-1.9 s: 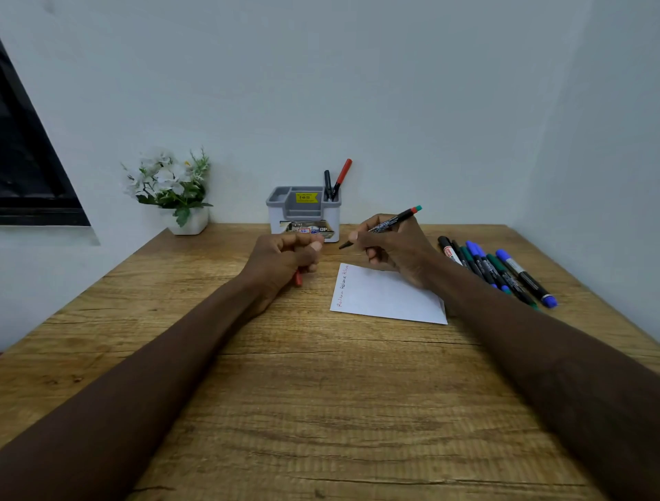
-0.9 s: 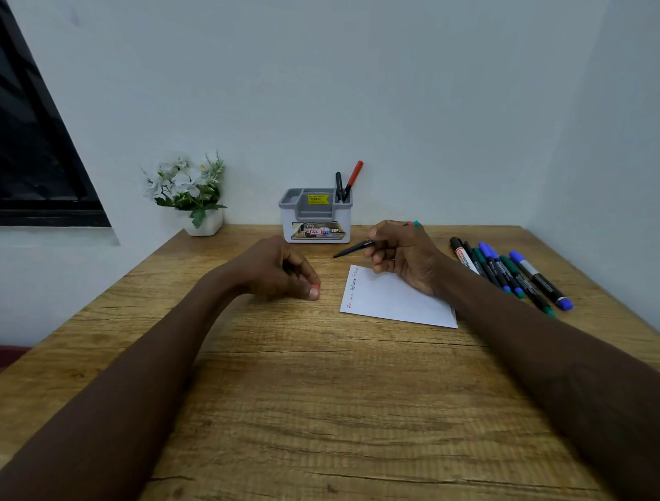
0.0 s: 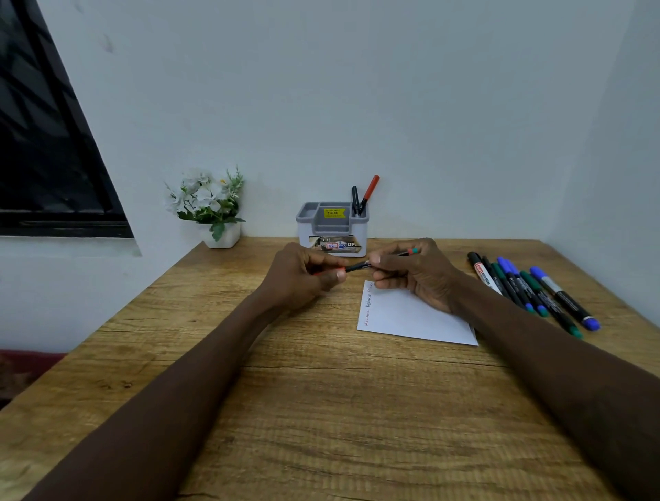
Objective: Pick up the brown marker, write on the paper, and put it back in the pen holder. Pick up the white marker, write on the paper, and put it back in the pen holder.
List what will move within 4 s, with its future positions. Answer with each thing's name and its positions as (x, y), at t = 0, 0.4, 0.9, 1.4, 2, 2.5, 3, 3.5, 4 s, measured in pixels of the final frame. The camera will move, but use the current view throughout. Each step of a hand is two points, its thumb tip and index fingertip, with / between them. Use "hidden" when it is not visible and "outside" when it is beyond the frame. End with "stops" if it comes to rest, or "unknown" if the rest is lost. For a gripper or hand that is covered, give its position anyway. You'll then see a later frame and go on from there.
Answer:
thin marker with red cap and green end: (379, 261) (376, 268) (378, 232) (384, 191) (360, 194) (358, 205) stops
red marker cap: (329, 272) (330, 269) (357, 215) (400, 166) (359, 178) (357, 191) stops
white marker: (484, 274) (484, 274) (484, 274) (484, 274) (484, 274) (484, 274) (484, 274) (484, 282) (381, 263)
thick black marker cap: (473, 258) (473, 258) hidden hidden hidden hidden hidden (467, 259) (355, 262)
left hand: (342, 277)/(345, 263) (347, 274)/(347, 260) (342, 258)/(333, 252) (361, 296)/(366, 285) (368, 303)/(367, 288) (369, 303)/(369, 289) (383, 297)/(384, 286) (380, 304)/(384, 288) (368, 269)/(372, 242)
right hand: (375, 264)/(369, 262) (363, 268)/(361, 271) (381, 230)/(373, 238) (384, 191)/(400, 176) (351, 202)/(364, 197) (380, 211)/(382, 211) (460, 258)/(474, 259) (476, 279)/(500, 265) (386, 257)/(393, 270)

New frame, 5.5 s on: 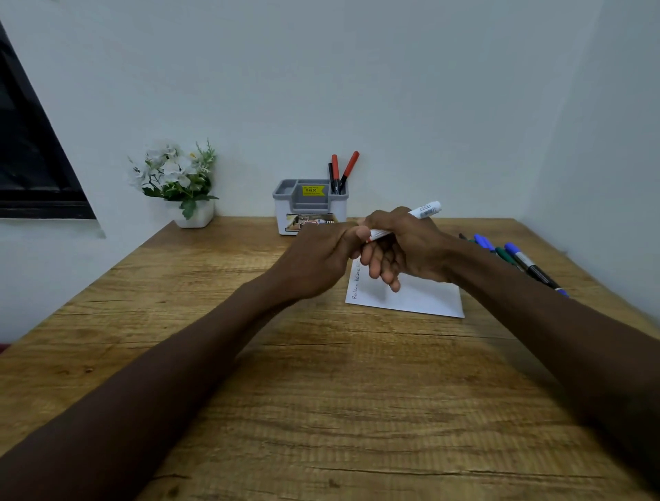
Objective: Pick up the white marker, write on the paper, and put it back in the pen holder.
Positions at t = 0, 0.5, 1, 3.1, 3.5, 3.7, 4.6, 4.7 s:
white marker: (400, 222) (420, 225) (396, 249) stops
left hand: (364, 225)/(356, 259) (358, 262)/(336, 268) (349, 292)/(335, 276) (355, 296)/(351, 280) (347, 293)/(336, 274) stops
right hand: (363, 226)/(359, 264) (381, 237)/(378, 244) (368, 274)/(367, 271) (366, 276)/(376, 278) (368, 276)/(378, 279) stops

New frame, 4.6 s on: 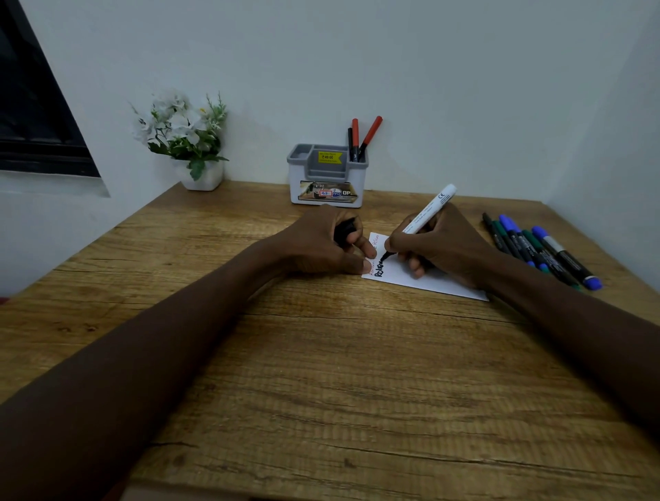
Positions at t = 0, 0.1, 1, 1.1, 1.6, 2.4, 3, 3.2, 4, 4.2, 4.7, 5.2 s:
white marker: (422, 219) (419, 220) (427, 197) (423, 197) (412, 203) (403, 216) (400, 224) (397, 221) (402, 213) (403, 181) (364, 107) (329, 114)
thick black marker cap: (345, 229) (346, 229) (338, 216) (337, 217) (338, 216) (357, 215) hidden hidden (387, 171) (419, 137) (391, 74) (341, 83)
left hand: (363, 268)/(352, 247) (363, 268)/(352, 246) (361, 213)/(369, 226) (366, 219)/(371, 219) (359, 216)/(364, 211) (357, 214)/(367, 212) (360, 224)/(363, 222) (361, 218)/(362, 215) (338, 194)/(338, 198) (369, 236)/(368, 226) (376, 255)/(380, 240) (377, 255)/(380, 240)
right hand: (388, 247)/(396, 250) (388, 247)/(395, 250) (401, 202)/(402, 207) (419, 190)/(404, 203) (417, 198)/(412, 204) (400, 214)/(392, 215) (389, 226)/(383, 221) (385, 223)/(381, 219) (396, 198)/(387, 202) (400, 170)/(408, 155) (370, 107)/(401, 73) (331, 109)/(343, 79)

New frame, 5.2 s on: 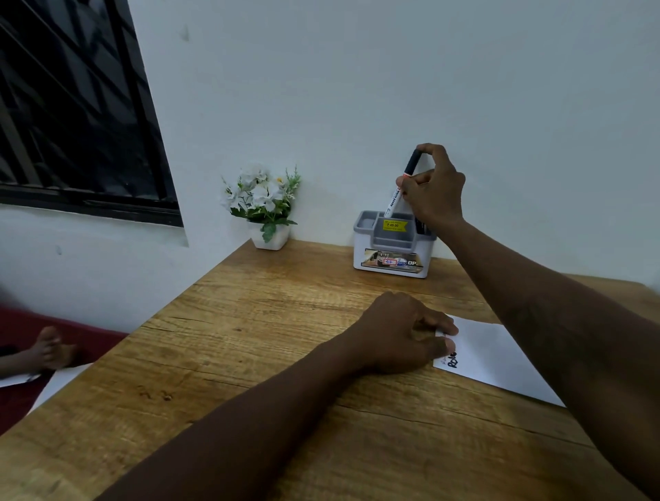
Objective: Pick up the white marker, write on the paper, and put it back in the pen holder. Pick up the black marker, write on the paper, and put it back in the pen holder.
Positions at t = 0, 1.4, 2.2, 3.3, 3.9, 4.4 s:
white marker: (400, 189) (388, 216) stops
thick black marker cap: (414, 161) (383, 198) stops
thin black marker with green end: hidden hidden (597, 340) (497, 313) (500, 288) (560, 273)
thin black marker cap: hidden hidden (583, 312) (454, 293) (430, 305) (410, 314)
left hand: (451, 341)/(452, 322) (455, 335)/(458, 319) (457, 335)/(462, 322) (452, 302)/(464, 264) (455, 289)/(454, 322) (430, 275)/(420, 316)
right hand: (400, 181)/(414, 155) (482, 247)/(491, 251) (574, 332)/(629, 319) (484, 299)/(488, 319) (452, 256)/(459, 310) (504, 263)/(487, 282)

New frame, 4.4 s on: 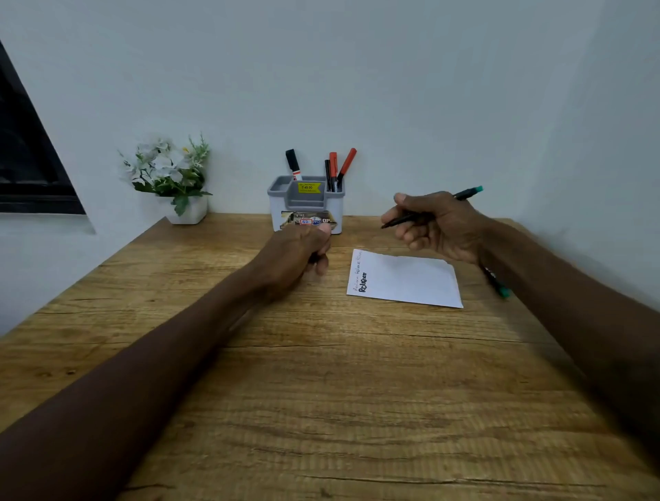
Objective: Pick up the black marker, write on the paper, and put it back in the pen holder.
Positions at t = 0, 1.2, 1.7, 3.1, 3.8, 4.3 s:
thin black marker with green end: (433, 209) (391, 225) (391, 225) (392, 222) (393, 220) (399, 215)
thin black marker cap: (313, 258) (332, 246) stops
left hand: (330, 223)/(325, 260) (355, 281)/(334, 267) (355, 280)/(333, 265) (354, 281)/(335, 268) (353, 281)/(335, 266) (360, 265)/(337, 271)
right hand: (392, 206)/(381, 225) (369, 253)/(374, 260) (368, 252)/(371, 257) (371, 249)/(374, 255) (370, 247)/(374, 252) (373, 240)/(375, 242)

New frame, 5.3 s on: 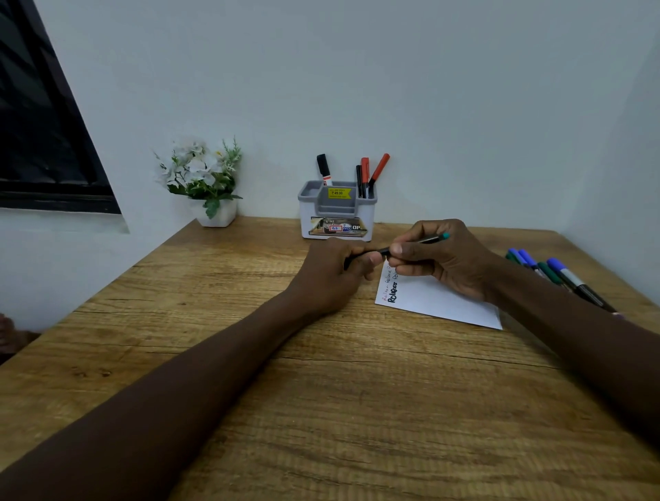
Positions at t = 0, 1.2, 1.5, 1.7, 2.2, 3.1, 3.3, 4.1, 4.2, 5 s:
thin black marker with green end: (404, 246) (399, 181) (396, 159) (389, 154) (370, 181) (367, 183) (369, 184) (362, 179) (363, 180) (368, 187)
thin black marker cap: (359, 257) (414, 151) (417, 131) (409, 125) (394, 141) (371, 165) (375, 167) (360, 167) (362, 168) (368, 173)
left hand: (374, 252)/(376, 268) (382, 274)/(379, 256) (385, 279)/(385, 270) (386, 279)/(385, 271) (385, 280)/(385, 271) (384, 280)/(384, 271) (385, 281)/(384, 271) (384, 281)/(384, 272) (385, 282)/(384, 272) (384, 276)/(389, 270)
right hand: (402, 252)/(396, 248) (395, 190)/(421, 142) (394, 162)/(428, 124) (386, 157)/(421, 118) (367, 170)/(370, 165) (354, 173)/(368, 168) (355, 179)/(370, 172) (366, 168)/(367, 163) (366, 175)/(369, 163) (409, 211)/(410, 209)

